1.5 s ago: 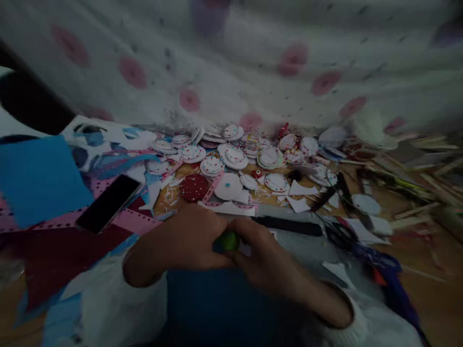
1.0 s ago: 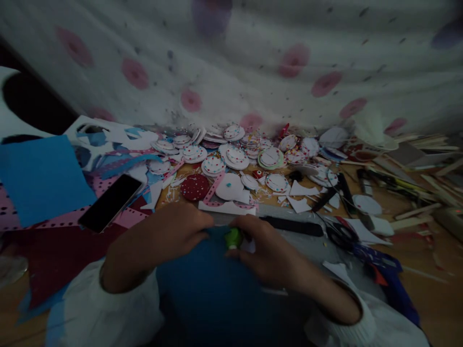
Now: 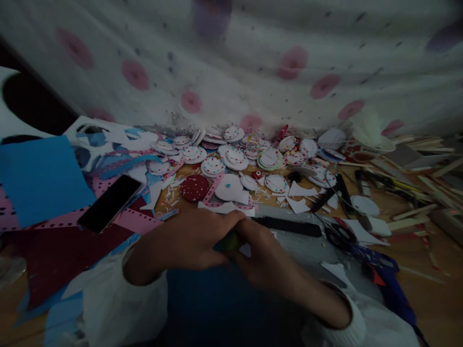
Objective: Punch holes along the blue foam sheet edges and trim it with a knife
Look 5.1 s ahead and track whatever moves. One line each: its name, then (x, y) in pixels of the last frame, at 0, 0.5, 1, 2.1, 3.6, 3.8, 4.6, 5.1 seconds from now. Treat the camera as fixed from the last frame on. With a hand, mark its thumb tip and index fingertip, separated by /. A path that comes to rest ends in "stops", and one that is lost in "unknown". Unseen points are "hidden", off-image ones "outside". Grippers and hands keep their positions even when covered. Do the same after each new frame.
blue foam sheet: (216, 297) (213, 290) (212, 293) (211, 291) outside outside (245, 330) (258, 326)
small green hole punch: (231, 242) (234, 240) (232, 241) (237, 246) (259, 285) (245, 293) (235, 270) (228, 255)
left hand: (226, 256)/(243, 230) (207, 228)/(218, 233) (215, 241)/(221, 230) (213, 237)/(225, 237) (182, 305)/(184, 283) (231, 318)/(229, 299) unknown
right hand: (234, 248)/(222, 239) (230, 252)/(227, 236) (234, 248)/(228, 245) (243, 255)/(233, 250) (251, 309)/(255, 287) (239, 321)/(240, 290) (258, 271)/(243, 254) (242, 257)/(253, 266)

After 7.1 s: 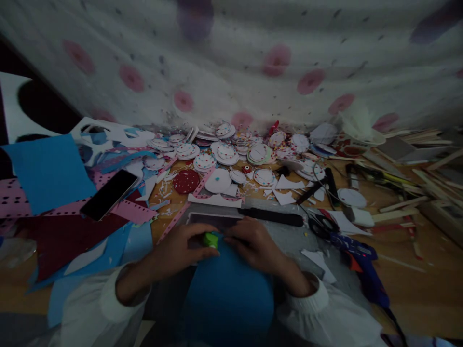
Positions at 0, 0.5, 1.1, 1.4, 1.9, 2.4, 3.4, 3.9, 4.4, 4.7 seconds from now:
left hand: (218, 253)/(218, 233) (218, 248)/(216, 230) (220, 247)/(216, 230) (220, 247)/(217, 230) (220, 245)/(217, 229) (218, 239)/(218, 228) (219, 246)/(219, 228) stops
right hand: (225, 240)/(228, 247) (226, 236)/(226, 243) (226, 236)/(226, 243) (225, 237)/(226, 244) (225, 236)/(226, 243) (225, 243)/(220, 229) (230, 234)/(231, 240) (233, 235)/(230, 241) (233, 231)/(228, 235) (233, 230)/(228, 234)

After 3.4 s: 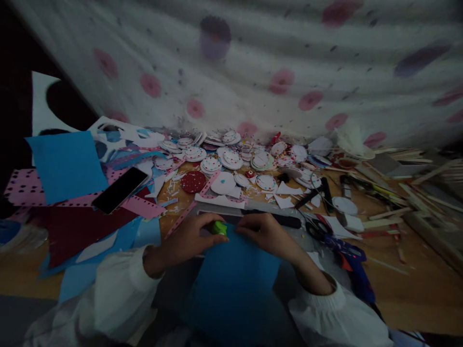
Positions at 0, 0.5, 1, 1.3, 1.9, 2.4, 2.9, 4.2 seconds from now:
left hand: (228, 238)/(227, 223) (226, 237)/(223, 225) (227, 243)/(223, 222) (227, 240)/(224, 221) (220, 239)/(227, 225) (229, 241)/(229, 226) (228, 242)/(225, 229) (228, 243)/(225, 233)
right hand: (237, 230)/(237, 236) (240, 230)/(237, 236) (240, 226)/(235, 230) (240, 226)/(235, 229) (224, 250)/(217, 224) (237, 238)/(231, 230) (237, 228)/(234, 226) (244, 233)/(241, 229)

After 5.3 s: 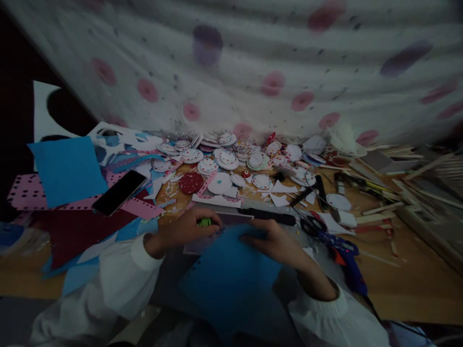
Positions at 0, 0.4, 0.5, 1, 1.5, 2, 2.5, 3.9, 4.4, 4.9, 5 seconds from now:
blue foam sheet: (231, 277) (234, 283) (235, 283) (237, 281) (238, 276) (232, 279) (235, 261) (223, 267) (217, 278) (210, 270) (206, 269)
small green hole punch: (205, 223) (209, 228) (206, 225) (210, 222) (216, 221) (210, 231) (205, 221) (215, 228) (215, 231) (222, 231) (224, 233)
left hand: (219, 229)/(222, 230) (219, 232)/(222, 234) (217, 229)/(219, 232) (226, 226)/(232, 223) (227, 227)/(234, 229) (219, 234)/(227, 234) (215, 234)/(219, 211) (210, 238)/(233, 215) (210, 240)/(232, 216) (211, 235)/(218, 227) (212, 233)/(214, 230)
right hand: (242, 238)/(243, 240) (244, 241)/(242, 241) (244, 241)/(242, 243) (242, 242)/(238, 242) (242, 243)/(245, 248) (244, 244)/(241, 247) (252, 231)/(250, 230) (221, 236)/(220, 224) (214, 243)/(215, 224) (224, 240)/(218, 225) (225, 243)/(224, 228)

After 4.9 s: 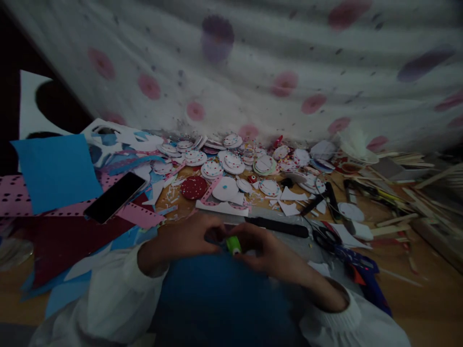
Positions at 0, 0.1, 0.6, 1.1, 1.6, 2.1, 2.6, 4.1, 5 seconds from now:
blue foam sheet: (221, 294) (216, 291) (224, 271) (219, 264) (221, 268) (219, 275) (224, 285) stops
small green hole punch: (234, 246) (237, 249) (239, 233) (236, 227) (234, 225) (232, 238) (239, 244) (239, 236) (237, 237)
left hand: (221, 250)/(228, 239) (222, 248)/(224, 244) (224, 231)/(220, 234) (214, 231)/(210, 241) (216, 232)/(218, 244) (216, 233)/(214, 243) (222, 241)/(219, 245) (215, 240)/(210, 251) (209, 242)/(204, 253)
right hand: (236, 256)/(229, 239) (238, 262)/(236, 242) (245, 244)/(237, 226) (241, 236)/(233, 221) (241, 236)/(227, 221) (238, 247)/(224, 230) (238, 260)/(228, 235) (234, 244)/(234, 243) (233, 249)/(233, 243)

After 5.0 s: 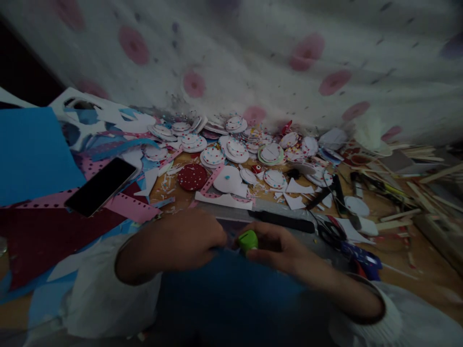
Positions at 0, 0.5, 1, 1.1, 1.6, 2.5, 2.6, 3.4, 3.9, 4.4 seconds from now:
blue foam sheet: (230, 294) (227, 297) (229, 294) (226, 291) (226, 293) (221, 295) (219, 297) (214, 294) (213, 291) (214, 286)
small green hole punch: (247, 242) (261, 252) (254, 246) (249, 234) (241, 245) (235, 251) (234, 251) (232, 249) (238, 251) (242, 251)
left hand: (214, 245)/(208, 258) (210, 245)/(210, 265) (221, 248)/(213, 252) (219, 242)/(210, 251) (216, 240)/(210, 246) (217, 238)/(212, 245) (217, 238)/(213, 245) (215, 243)/(215, 245) (215, 234)/(207, 244) (209, 231)/(205, 242)
right hand: (244, 258)/(242, 247) (242, 261)/(234, 261) (239, 252)/(232, 247) (245, 245)/(236, 233) (241, 259)/(231, 245) (232, 273)/(218, 244) (232, 272)/(218, 243) (232, 263)/(226, 248) (240, 260)/(234, 253) (242, 266)/(237, 251)

